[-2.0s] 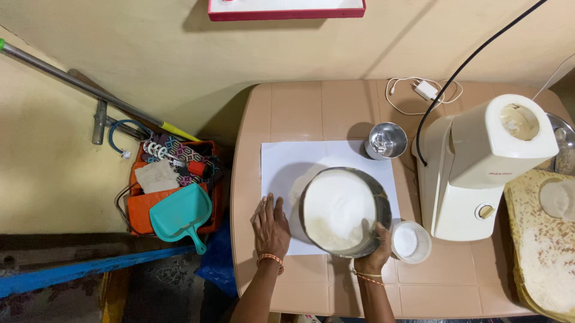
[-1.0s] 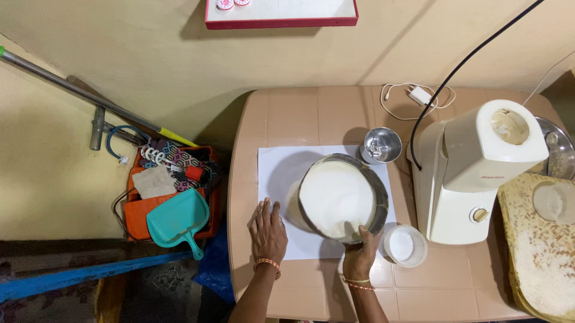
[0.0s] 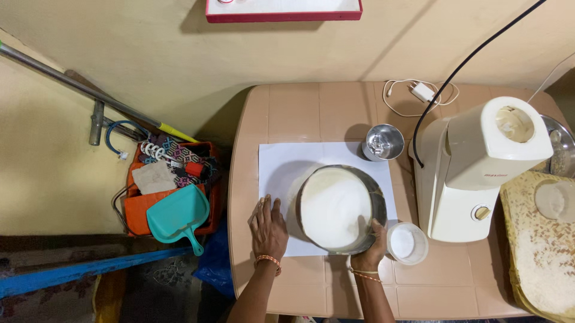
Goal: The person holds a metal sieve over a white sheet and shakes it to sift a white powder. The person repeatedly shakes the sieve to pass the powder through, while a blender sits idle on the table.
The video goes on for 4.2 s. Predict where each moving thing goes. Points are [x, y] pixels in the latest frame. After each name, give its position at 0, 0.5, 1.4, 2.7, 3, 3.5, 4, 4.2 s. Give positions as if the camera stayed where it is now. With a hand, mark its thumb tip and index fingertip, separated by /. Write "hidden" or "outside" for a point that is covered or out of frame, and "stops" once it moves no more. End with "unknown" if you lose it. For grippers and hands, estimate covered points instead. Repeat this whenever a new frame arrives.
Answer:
round metal sieve: [341, 210] [349, 196] [330, 196] [348, 198] [342, 203] [345, 194] [334, 199] [343, 202]
right hand: [377, 224]/[371, 219] [378, 221]/[380, 212] [369, 180]/[360, 176] [378, 217]/[388, 205] [375, 220]/[382, 203] [372, 224]/[382, 213] [362, 224]/[374, 204] [372, 225]/[379, 211]

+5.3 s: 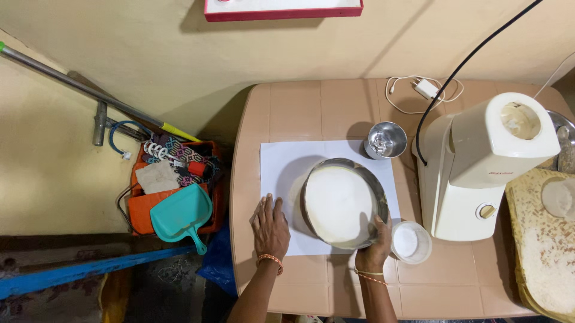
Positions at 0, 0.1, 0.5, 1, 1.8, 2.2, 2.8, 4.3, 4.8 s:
round metal sieve: [344, 204] [341, 194] [347, 192] [342, 202] [342, 204] [341, 202] [338, 194] [344, 190] [335, 203]
right hand: [377, 219]/[378, 204] [368, 222]/[380, 208] [369, 224]/[383, 212] [370, 222]/[381, 202] [373, 224]/[383, 203] [373, 222]/[381, 205] [362, 224]/[377, 205] [367, 227]/[383, 215] [366, 223]/[373, 205]

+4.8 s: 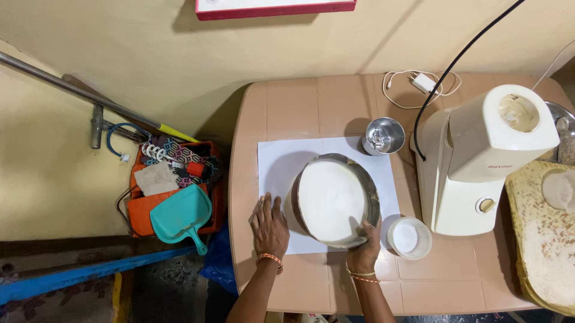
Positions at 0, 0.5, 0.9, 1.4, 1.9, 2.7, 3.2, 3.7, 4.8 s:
round metal sieve: [336, 201] [343, 200] [343, 201] [348, 184] [334, 197] [340, 198] [349, 185] [339, 202] [340, 200]
right hand: [368, 221]/[374, 203] [374, 221]/[384, 204] [373, 221]/[384, 202] [370, 217]/[387, 203] [369, 214]/[375, 193] [376, 214]/[383, 196] [374, 218]/[387, 203] [375, 219]/[383, 200] [373, 214]/[383, 194]

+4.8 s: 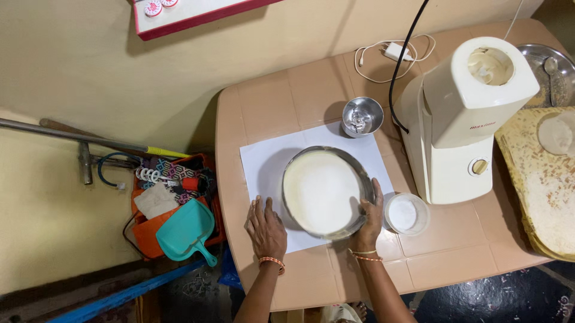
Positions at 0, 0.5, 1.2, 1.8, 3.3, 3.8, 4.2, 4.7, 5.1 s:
round metal sieve: [328, 193] [331, 177] [324, 184] [334, 183] [332, 179] [323, 194] [325, 198] [335, 187] [332, 187]
right hand: [362, 202]/[371, 179] [360, 202]/[374, 183] [357, 202]/[367, 182] [367, 199]/[371, 178] [360, 207]/[372, 193] [356, 207]/[363, 186] [359, 207]/[365, 183] [369, 205]/[373, 188] [363, 208]/[375, 189]

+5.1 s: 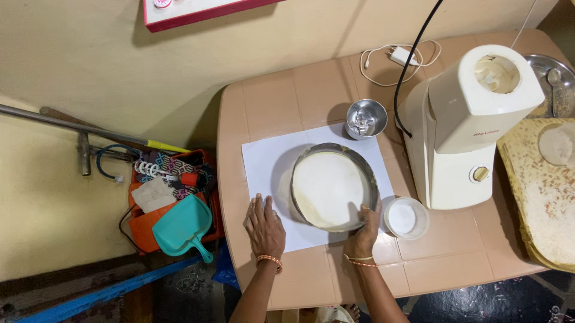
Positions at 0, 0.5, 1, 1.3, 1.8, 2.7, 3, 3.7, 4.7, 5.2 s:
round metal sieve: [334, 188] [328, 185] [328, 199] [325, 188] [327, 196] [334, 179] [336, 176] [334, 177] [338, 178] [332, 194]

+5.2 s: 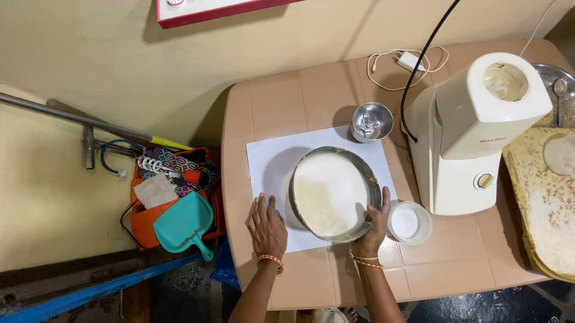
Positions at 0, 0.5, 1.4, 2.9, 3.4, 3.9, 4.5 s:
round metal sieve: [335, 194] [332, 188] [337, 182] [337, 192] [337, 181] [336, 192] [333, 195]

